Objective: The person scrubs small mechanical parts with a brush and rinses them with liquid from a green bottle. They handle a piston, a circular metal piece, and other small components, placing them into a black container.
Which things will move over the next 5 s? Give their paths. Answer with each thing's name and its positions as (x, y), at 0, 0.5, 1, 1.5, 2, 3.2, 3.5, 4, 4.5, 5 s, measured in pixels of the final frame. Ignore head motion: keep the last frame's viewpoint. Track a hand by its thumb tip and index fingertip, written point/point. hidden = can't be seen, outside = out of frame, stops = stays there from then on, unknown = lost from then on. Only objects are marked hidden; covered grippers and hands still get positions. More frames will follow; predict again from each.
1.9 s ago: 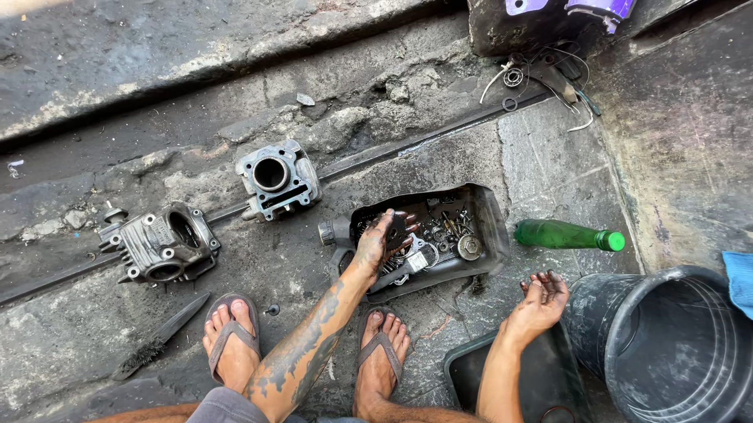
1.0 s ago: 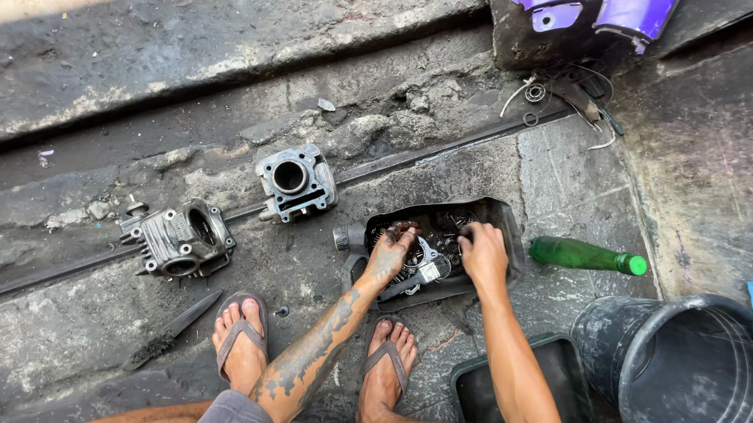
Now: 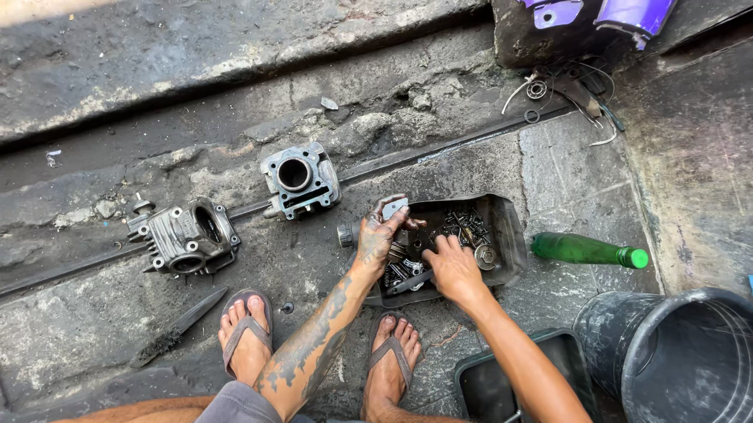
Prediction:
dark-handled cleaning brush: (414, 280) (456, 224) (456, 262) (446, 273) (462, 268) (455, 272) (451, 270) (449, 272) (448, 271) (451, 264)
small flat metal plate: (395, 209) (410, 230) (414, 229) (418, 228) (421, 228) hidden hidden hidden hidden (406, 236)
left hand: (405, 209)/(404, 201) (408, 217)/(413, 198) (404, 224)/(433, 227) (402, 225)/(423, 230) (403, 218)/(426, 219) (386, 219)/(436, 232) (393, 224)/(433, 239) (386, 221)/(424, 232) (385, 222)/(409, 222) (382, 224)/(421, 231)
right hand: (438, 275)/(426, 255) (449, 220)/(460, 215) (442, 260)/(446, 250) (432, 270)/(431, 261) (467, 272)/(469, 264) (442, 267)/(443, 257) (437, 269)/(436, 261) (438, 267)/(439, 259) (435, 267)/(436, 258) (438, 261)/(438, 253)

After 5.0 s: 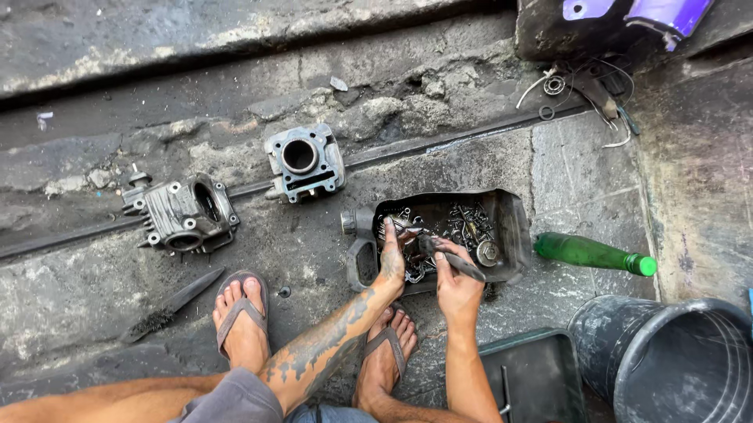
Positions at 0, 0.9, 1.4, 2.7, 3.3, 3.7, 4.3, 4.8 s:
green plastic bottle: (591, 253) (591, 253) (591, 253) (581, 253) (585, 273) (583, 285) (550, 307) (518, 304)
dark-handled cleaning brush: (451, 258) (443, 258) (435, 281) (450, 268) (417, 248) (413, 254) hidden hidden
round metal cap: (487, 253) (487, 253) (487, 253) (487, 253) (487, 253) (486, 246) (449, 226) (446, 237)
small flat metal plate: (407, 227) (409, 230) hidden (404, 231) hidden hidden (474, 217) (474, 217)
left hand: (383, 214)/(422, 223) (375, 203)/(424, 211) (392, 207)/(411, 211) (387, 200)/(421, 204) (432, 210)/(439, 200) (482, 260)/(499, 243) (466, 226)/(464, 220) (436, 213)/(461, 217)
right hand: (438, 254)/(438, 247) (427, 260)/(426, 249) (421, 275)/(420, 268) (533, 242)/(581, 237) (539, 253)/(575, 253) (537, 263)/(566, 264) (538, 349)/(573, 324) (533, 339)/(565, 303)

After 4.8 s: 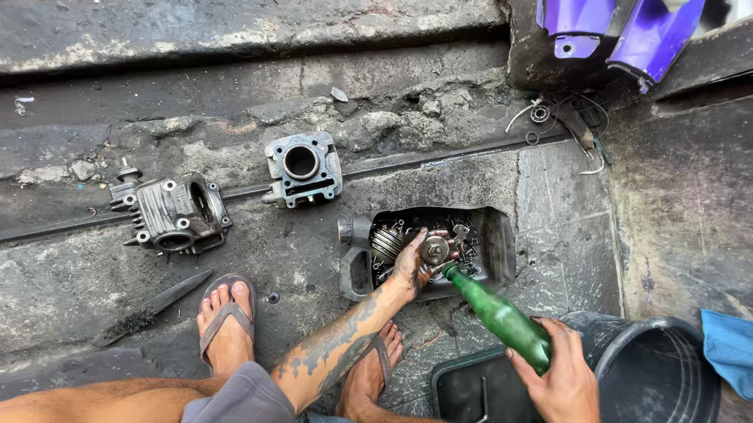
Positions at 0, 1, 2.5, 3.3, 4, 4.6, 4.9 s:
green plastic bottle: (501, 317) (562, 329) (582, 347) hidden hidden hidden hidden
round metal cap: (434, 249) (442, 259) (446, 246) (454, 251) (448, 242) stops
left hand: (423, 226)/(446, 231) (418, 233)/(455, 242) (439, 235)/(447, 224) (446, 233)/(473, 231) (442, 225)/(469, 224) (455, 241)/(460, 220) (454, 267)/(445, 223)
right hand: (512, 351)/(542, 317) (542, 325)/(588, 312) (567, 353)/(615, 337) unknown

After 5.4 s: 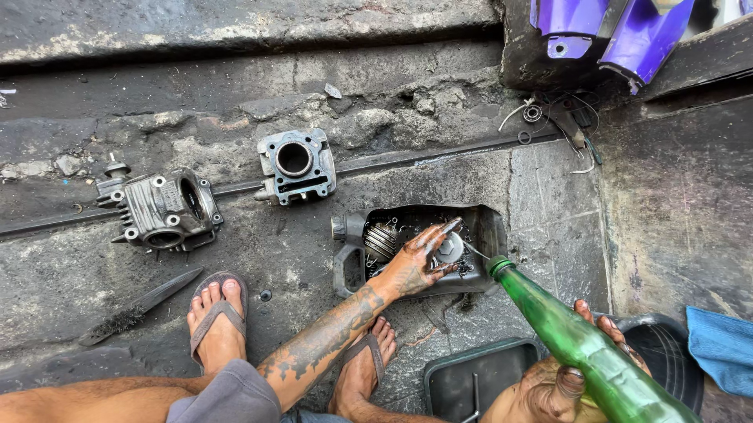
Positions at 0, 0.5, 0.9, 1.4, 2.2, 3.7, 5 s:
green plastic bottle: hidden hidden hidden hidden hidden (533, 301) (482, 243)
round metal cap: (447, 247) (443, 245) (453, 241) (454, 250) (456, 245) (441, 267) (509, 366)
left hand: (456, 272)/(450, 231) (425, 224)/(453, 250) (458, 265)/(456, 230) (463, 274)/(442, 238) (439, 238)/(462, 248) (410, 287)/(425, 247) (424, 357)/(453, 351)

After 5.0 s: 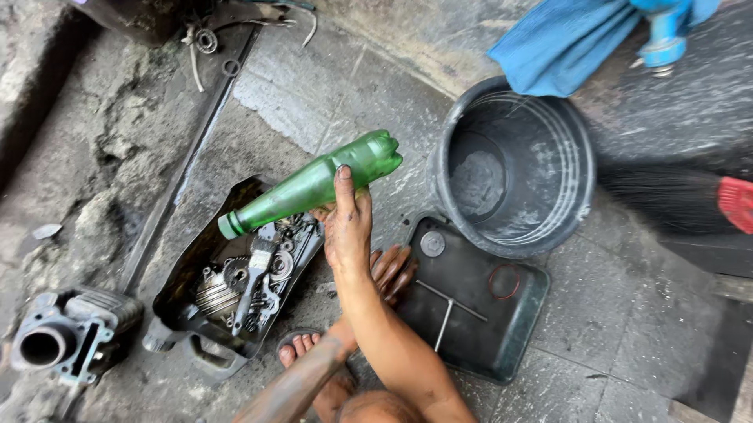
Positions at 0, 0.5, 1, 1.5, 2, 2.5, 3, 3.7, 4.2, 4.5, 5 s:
green plastic bottle: (313, 184) (368, 168) (372, 177) (383, 173) (383, 170) (390, 186) (363, 216) (371, 195) (362, 193) (374, 220) (379, 227)
round metal cap: hidden hidden hidden hidden hidden (290, 228) (303, 231) (304, 223) (300, 224) (303, 219) (298, 225)
left hand: (399, 287)/(411, 260) (218, 275)/(215, 253) (264, 278)/(258, 245) (307, 254)/(308, 236) (319, 233)/(317, 223) (270, 231)/(289, 205) (272, 227)/(302, 204) (292, 214)/(298, 199) (284, 204)/(288, 196) (278, 216)/(289, 198) (275, 226)/(292, 199)
right hand: (347, 174)/(333, 168) (406, 157)/(382, 145) (410, 166)/(392, 154) (417, 165)/(401, 150) (416, 158)/(402, 145) (415, 177)/(405, 156) (369, 215)/(395, 165) (373, 191)/(381, 155) (358, 181)/(362, 149) (385, 228)/(401, 184) (382, 234)/(406, 184)

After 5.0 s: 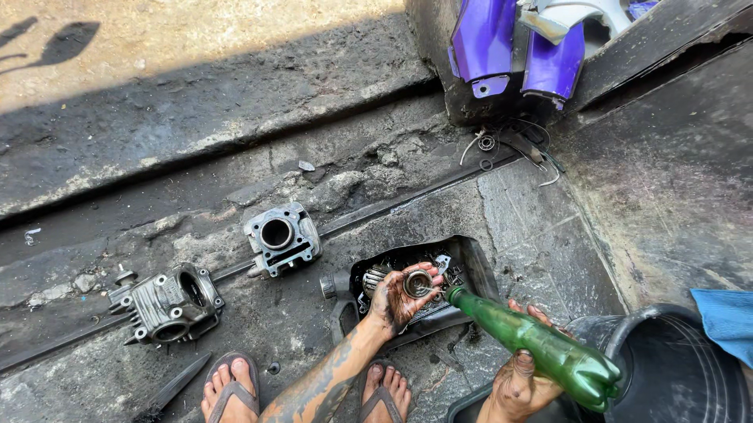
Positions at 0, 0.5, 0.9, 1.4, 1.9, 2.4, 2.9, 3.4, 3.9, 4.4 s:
green plastic bottle: (535, 343) (535, 339) (538, 342) (536, 329) (527, 300) (550, 288) (545, 284) stops
dark-handled cleaning brush: hidden hidden hidden hidden hidden hidden hidden hidden (403, 296) (421, 282)
round metal cap: (418, 283) (420, 289) (416, 288) (412, 281) (412, 284) (404, 282) (408, 281) (402, 276) (394, 261) (393, 256)
left hand: (403, 271)/(428, 263) (409, 269)/(438, 273) (419, 278)/(430, 274) (399, 261)/(421, 254) (418, 296)/(416, 261) (391, 264)/(423, 269) (393, 260)/(425, 263) (388, 257)/(418, 260) (384, 249)/(404, 240) (394, 249)/(405, 243)
right hand: (523, 349)/(565, 329) (522, 348)/(568, 328) (526, 348)/(568, 331) (550, 341)/(553, 315) (560, 294)/(553, 288) (558, 304)/(559, 272) (552, 288)/(558, 269) (541, 254)/(547, 241) (421, 308)/(418, 297) (434, 283)/(434, 267)

